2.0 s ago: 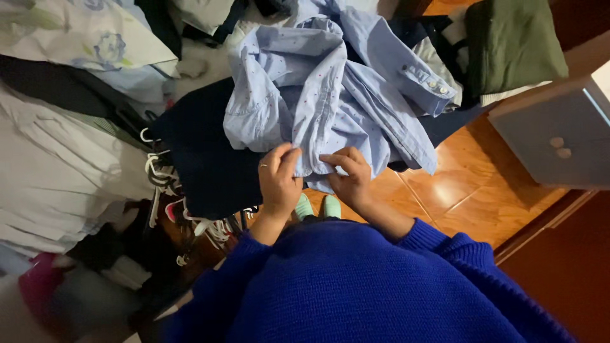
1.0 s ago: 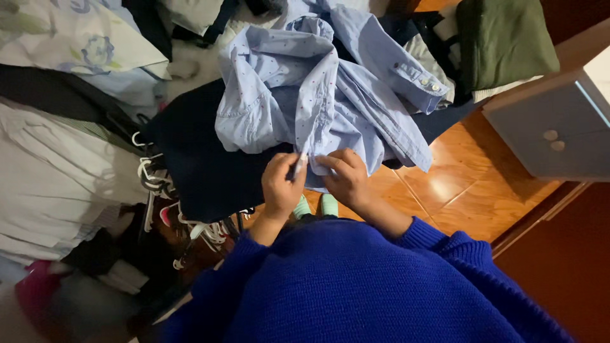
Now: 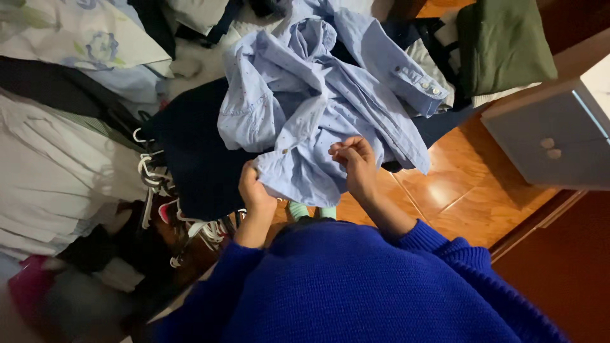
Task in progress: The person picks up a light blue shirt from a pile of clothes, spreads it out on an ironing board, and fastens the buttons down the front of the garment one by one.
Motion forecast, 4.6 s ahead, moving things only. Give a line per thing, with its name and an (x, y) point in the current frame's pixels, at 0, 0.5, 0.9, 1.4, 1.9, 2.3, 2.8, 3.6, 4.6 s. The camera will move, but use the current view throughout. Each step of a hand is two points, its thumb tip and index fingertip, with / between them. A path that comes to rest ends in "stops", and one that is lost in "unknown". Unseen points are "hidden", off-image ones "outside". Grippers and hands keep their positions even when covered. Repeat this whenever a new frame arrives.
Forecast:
light blue button-up shirt: (322, 107) (317, 110) (306, 113) (302, 115) (290, 118) (295, 128) (277, 134) (279, 137) (280, 115)
left hand: (262, 166)/(267, 162) (249, 183)/(252, 175) (246, 166)/(243, 164) (213, 177)/(213, 180) (175, 135)/(138, 140) (280, 157)/(255, 145) (201, 154)/(191, 153) (215, 146)/(222, 137) (237, 165)/(237, 154)
right hand: (337, 149)/(345, 142) (287, 149)/(283, 132) (284, 205)/(271, 198) (326, 124)/(336, 91) (358, 134)/(347, 122) (278, 212)/(263, 205) (263, 189)/(266, 183) (246, 73)/(252, 70) (255, 156)/(261, 147)

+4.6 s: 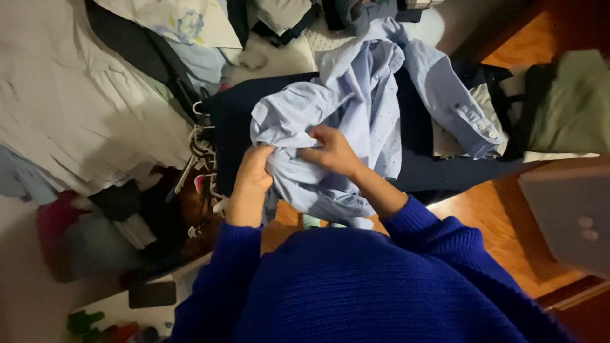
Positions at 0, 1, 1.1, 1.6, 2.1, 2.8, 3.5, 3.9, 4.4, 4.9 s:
light blue button-up shirt: (332, 119) (339, 128) (338, 127) (343, 122) (342, 126) (348, 119) (334, 129) (333, 126) (338, 123) (339, 119)
left hand: (278, 155)/(281, 146) (311, 170)/(307, 139) (304, 149)/(300, 131) (287, 121)/(284, 114) (297, 120)/(302, 120) (310, 124)/(311, 123) (311, 149)/(307, 126) (297, 135)/(298, 121) (308, 150)/(299, 121) (304, 124)/(304, 117)
right hand: (299, 151)/(306, 144) (338, 114)/(323, 119) (340, 114)/(321, 119) (320, 143)/(324, 138) (329, 113)/(320, 122) (322, 134)/(321, 134) (333, 113)/(316, 121) (340, 117)/(345, 114) (336, 132)/(332, 123) (337, 131)/(333, 138)

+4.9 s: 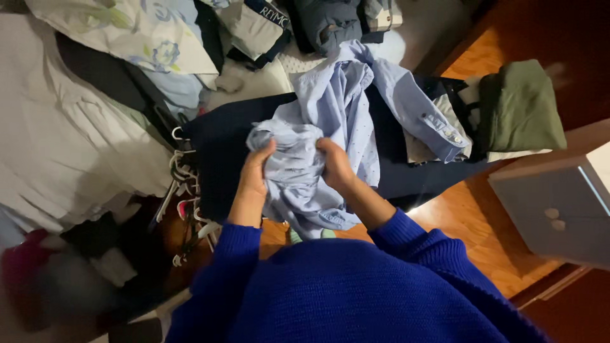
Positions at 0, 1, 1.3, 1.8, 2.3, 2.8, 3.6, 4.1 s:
left hand: (283, 140)/(282, 133) (288, 146)/(285, 138) (287, 142)/(279, 135) (297, 152)/(282, 166) (267, 165)/(257, 144) (275, 151)/(278, 152) (286, 154)/(268, 152) (253, 148)/(254, 151)
right hand: (315, 145)/(313, 152) (310, 143)/(310, 143) (310, 137)/(304, 144) (313, 135)/(305, 140) (308, 138)/(306, 146) (296, 159)/(300, 156) (299, 145)/(298, 147) (289, 154)/(290, 152)

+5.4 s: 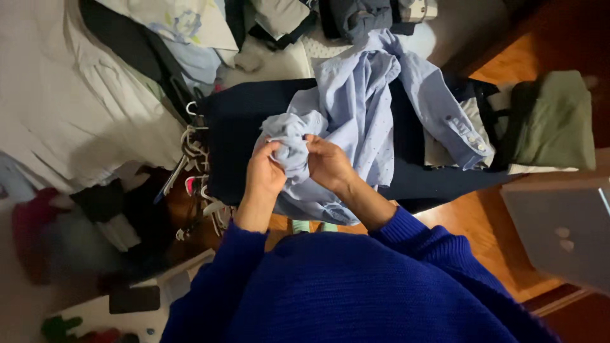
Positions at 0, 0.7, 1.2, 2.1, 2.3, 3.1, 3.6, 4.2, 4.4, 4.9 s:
left hand: (282, 134)/(276, 137) (293, 142)/(286, 153) (286, 145)/(274, 134) (265, 137)/(265, 135) (264, 132)/(261, 130) (282, 145)/(274, 136) (293, 138)/(294, 145) (293, 138)/(293, 143) (242, 134)/(242, 139) (317, 124)/(305, 120)
right hand: (305, 142)/(306, 139) (310, 144)/(306, 144) (317, 128)/(302, 136) (311, 158)/(313, 139) (325, 148)/(330, 129) (342, 123)/(335, 135) (359, 113)/(352, 120) (400, 104)/(395, 104) (455, 83)/(456, 85) (338, 128)/(336, 139)

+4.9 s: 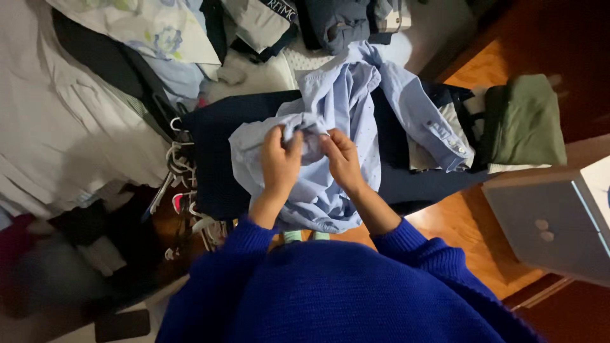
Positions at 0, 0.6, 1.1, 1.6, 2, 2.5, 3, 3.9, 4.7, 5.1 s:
light blue button-up shirt: (320, 129) (324, 131) (321, 132) (318, 131) (322, 132) (323, 134) (324, 133) (327, 130) (331, 127) (332, 127)
left hand: (300, 131)/(289, 128) (282, 140)/(279, 141) (286, 133)/(286, 136) (266, 126)/(275, 128) (262, 132)/(263, 141) (309, 171)/(291, 155) (284, 141)/(269, 136) (312, 149)/(302, 155) (326, 162)/(321, 159) (329, 159)/(323, 164)
right hand: (322, 134)/(320, 145) (323, 144)/(320, 139) (320, 138)/(309, 146) (335, 140)/(331, 128) (359, 143)/(362, 138) (306, 186)/(299, 185) (332, 174)/(333, 171) (332, 165)/(327, 176) (343, 166)/(332, 162) (344, 167)/(333, 163)

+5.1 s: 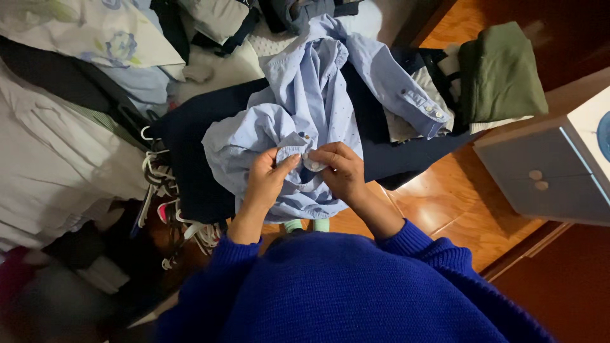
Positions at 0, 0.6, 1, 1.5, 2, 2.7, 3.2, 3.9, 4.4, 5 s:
left hand: (302, 152)/(298, 159) (309, 160)/(301, 157) (307, 167)/(300, 160) (302, 163)/(304, 155) (297, 167)/(300, 156) (300, 170)/(303, 163) (294, 167)/(302, 160) (290, 149)/(290, 153) (293, 152)/(294, 156) (294, 154)/(292, 158)
right hand: (321, 158)/(308, 155) (319, 158)/(308, 157) (316, 161)/(307, 162) (308, 162)/(303, 163) (316, 155)/(309, 156) (311, 157)/(309, 160) (310, 158)/(309, 161) (315, 153)/(310, 155) (303, 160)/(298, 158) (303, 161)/(300, 159)

